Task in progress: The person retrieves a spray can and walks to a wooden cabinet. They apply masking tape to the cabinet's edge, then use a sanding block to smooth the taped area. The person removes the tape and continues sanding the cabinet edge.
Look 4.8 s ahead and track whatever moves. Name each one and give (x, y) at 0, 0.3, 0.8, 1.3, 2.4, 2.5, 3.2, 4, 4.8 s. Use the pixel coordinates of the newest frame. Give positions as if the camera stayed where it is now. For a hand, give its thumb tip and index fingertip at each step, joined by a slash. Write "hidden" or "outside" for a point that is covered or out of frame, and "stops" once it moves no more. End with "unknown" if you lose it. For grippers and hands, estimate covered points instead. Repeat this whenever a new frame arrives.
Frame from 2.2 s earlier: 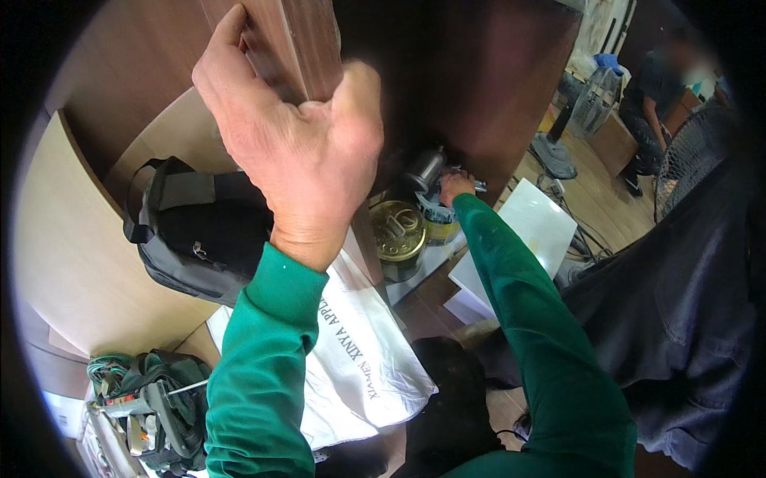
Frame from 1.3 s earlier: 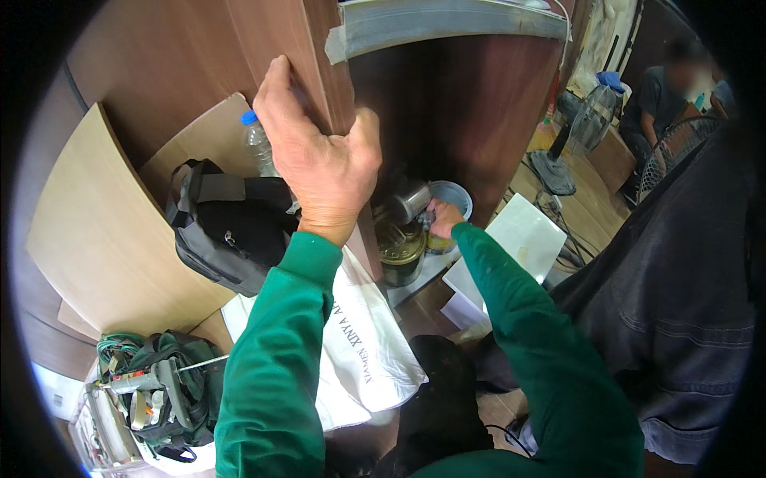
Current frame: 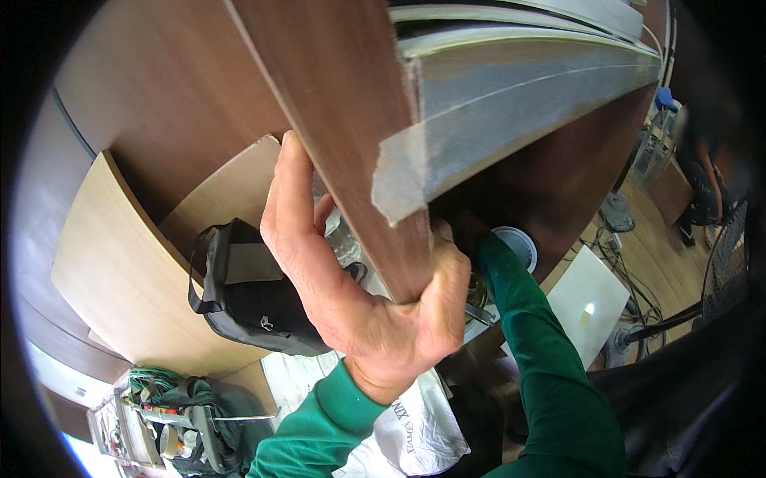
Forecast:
blue spray can with gray cap: hidden hidden (561, 191) (595, 377) hidden hidden hidden hidden hidden
left hand: (420, 228)/(301, 156) (424, 232)/(306, 151) (462, 197)/(337, 106) (531, 274)/(443, 154) unknown
right hand: (456, 233)/(456, 219) (470, 227)/(475, 209) (563, 178)/(601, 156) (604, 377)/(644, 341) unknown

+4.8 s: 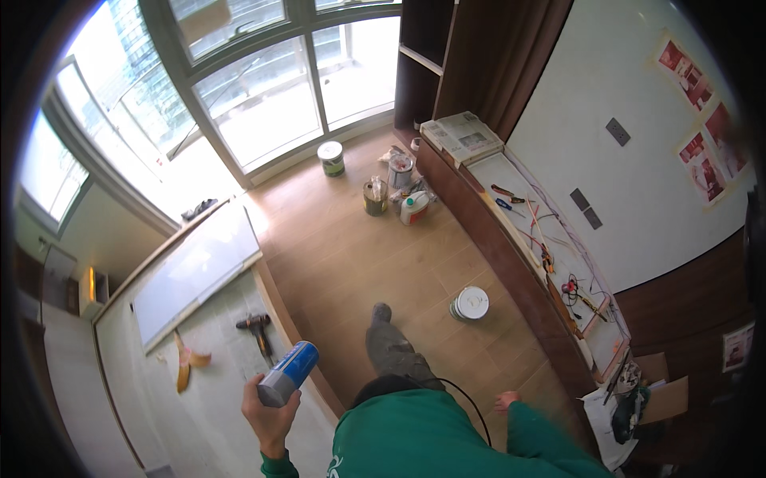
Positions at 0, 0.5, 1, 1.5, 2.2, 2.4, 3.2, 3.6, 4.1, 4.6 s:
blue spray can with gray cap: (288, 373) (260, 233) (267, 119) (323, 78) (368, 67) (374, 64) (375, 118) (380, 145) (383, 161) (380, 162)
left hand: (296, 395)/(263, 378) (258, 249)/(237, 239) (258, 132)/(254, 117) (313, 85)/(313, 75) (359, 70)/(367, 63) (363, 66)/(372, 59) (367, 118)/(378, 116) (374, 145)/(384, 145) (375, 161)/(386, 162) (370, 162)/(380, 159)
right hand: (498, 395)/(497, 398) (433, 222)/(436, 224) (381, 258)/(384, 263) (387, 189)/(389, 195) (356, 131)/(354, 136) (329, 120)/(332, 130) (335, 126)/(334, 129) (323, 161)/(325, 171) (318, 159)/(320, 168) (316, 162)/(319, 171)

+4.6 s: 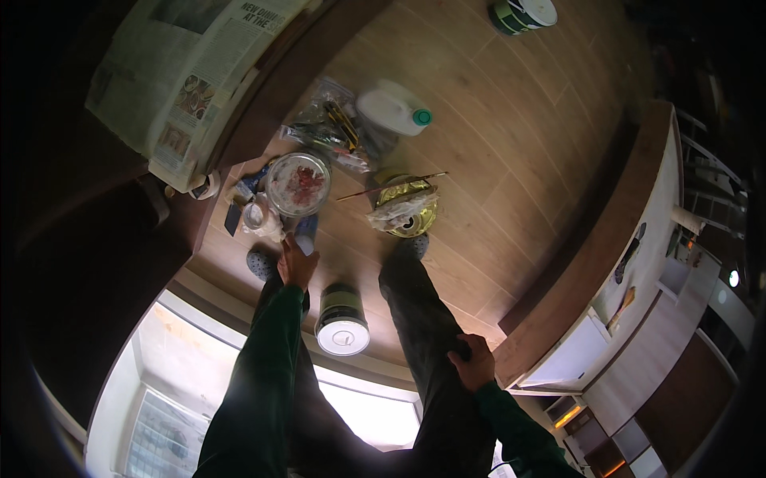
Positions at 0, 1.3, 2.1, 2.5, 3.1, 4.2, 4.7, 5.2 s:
left hand: (316, 252)/(293, 236) (350, 289)/(345, 280) unknown
right hand: (452, 355)/(462, 336) (438, 231)/(450, 220) (387, 231)/(396, 217) (326, 230)/(333, 211) (85, 417)/(78, 419) unknown

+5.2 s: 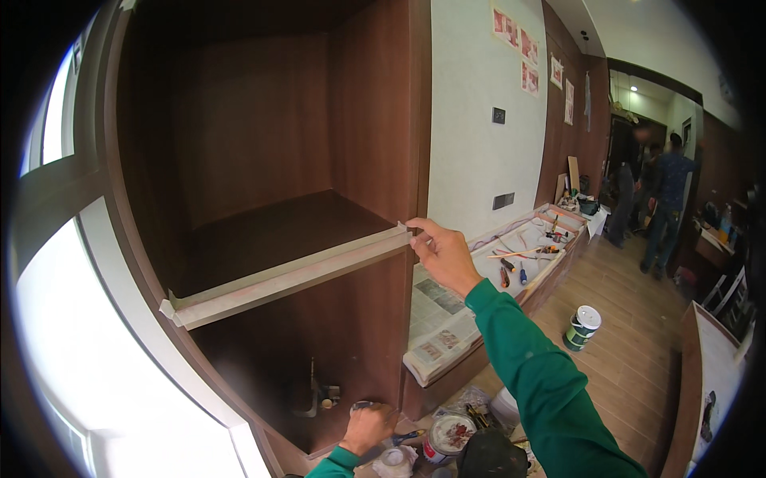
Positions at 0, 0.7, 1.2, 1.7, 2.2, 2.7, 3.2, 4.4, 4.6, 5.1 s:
left hand: (397, 416)/(388, 415) (397, 423)/(387, 419) (398, 421)/(388, 417) (403, 423)/(393, 420) (398, 422)/(390, 418) (400, 421)/(393, 419) (402, 413)/(395, 414) (402, 412)/(396, 409) (401, 415)/(396, 411) (401, 412)/(398, 401)
right hand: (417, 242)/(411, 222) (434, 231)/(433, 227) (415, 228)/(419, 222) (412, 228)/(418, 221) (393, 245)/(386, 238) (281, 276)/(274, 273) (193, 290)/(192, 289) (187, 285)/(184, 280) (189, 285)/(183, 279) (184, 311)/(174, 299)

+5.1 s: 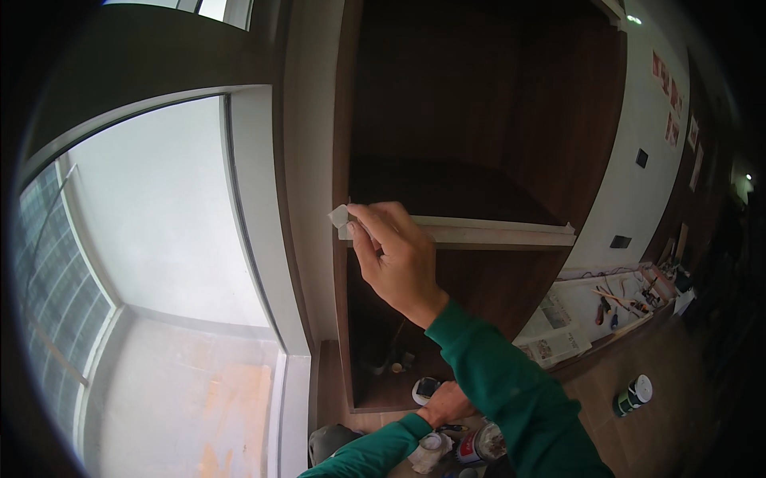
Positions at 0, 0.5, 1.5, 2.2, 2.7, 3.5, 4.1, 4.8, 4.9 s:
small piece of masking tape: (339, 216) (340, 209) (357, 226) (339, 160) (346, 157) (354, 160) stops
left hand: (480, 400)/(482, 389) (480, 400)/(474, 395) (476, 400)/(465, 399) (477, 401)/(468, 398) (477, 401)/(467, 400) (476, 403)/(468, 400) (474, 401)/(466, 396) (469, 405)/(462, 398) (466, 404)/(458, 398)
right hand: (355, 226)/(352, 209) (350, 222)/(335, 211) (366, 214)/(363, 219) (348, 158)/(340, 148) (355, 161)/(348, 129) (364, 164)/(382, 139) (357, 206)/(357, 209) (359, 235)/(355, 232) (359, 236)/(358, 234)

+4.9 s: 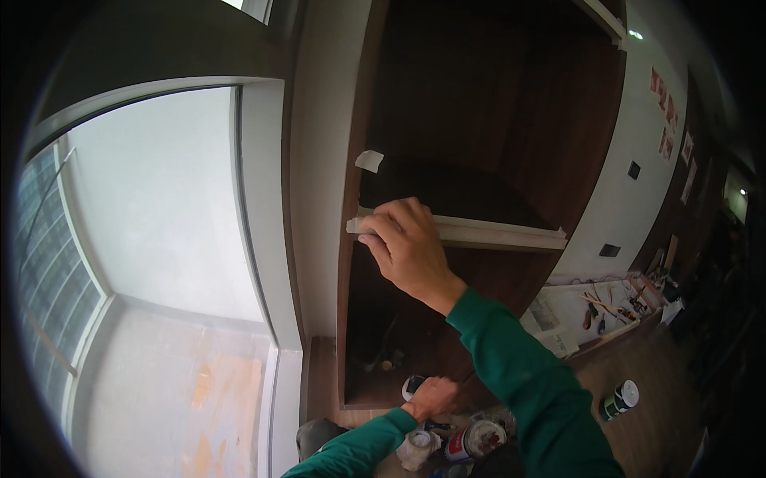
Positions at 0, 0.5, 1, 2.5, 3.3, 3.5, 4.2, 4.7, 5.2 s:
long strip of masking tape: (462, 234) (462, 234) (463, 235) (473, 237) (481, 246) (503, 255) (565, 296) (587, 314) (612, 342)
left hand: (457, 401)/(449, 394) (458, 399)/(448, 395) (461, 398)/(456, 393) (458, 402)/(449, 394) (457, 396)/(450, 390) (455, 392)/(448, 387) (484, 347)/(482, 337) (555, 275)/(555, 260) (580, 303)/(592, 301)
right hand: (364, 231)/(364, 228) (370, 224)/(370, 222) (360, 212)/(365, 214) (398, 238)/(396, 239) (559, 323)/(564, 318) (585, 338)/(589, 336) (635, 376)/(636, 377) (648, 388)/(647, 391) (673, 403)/(670, 405)

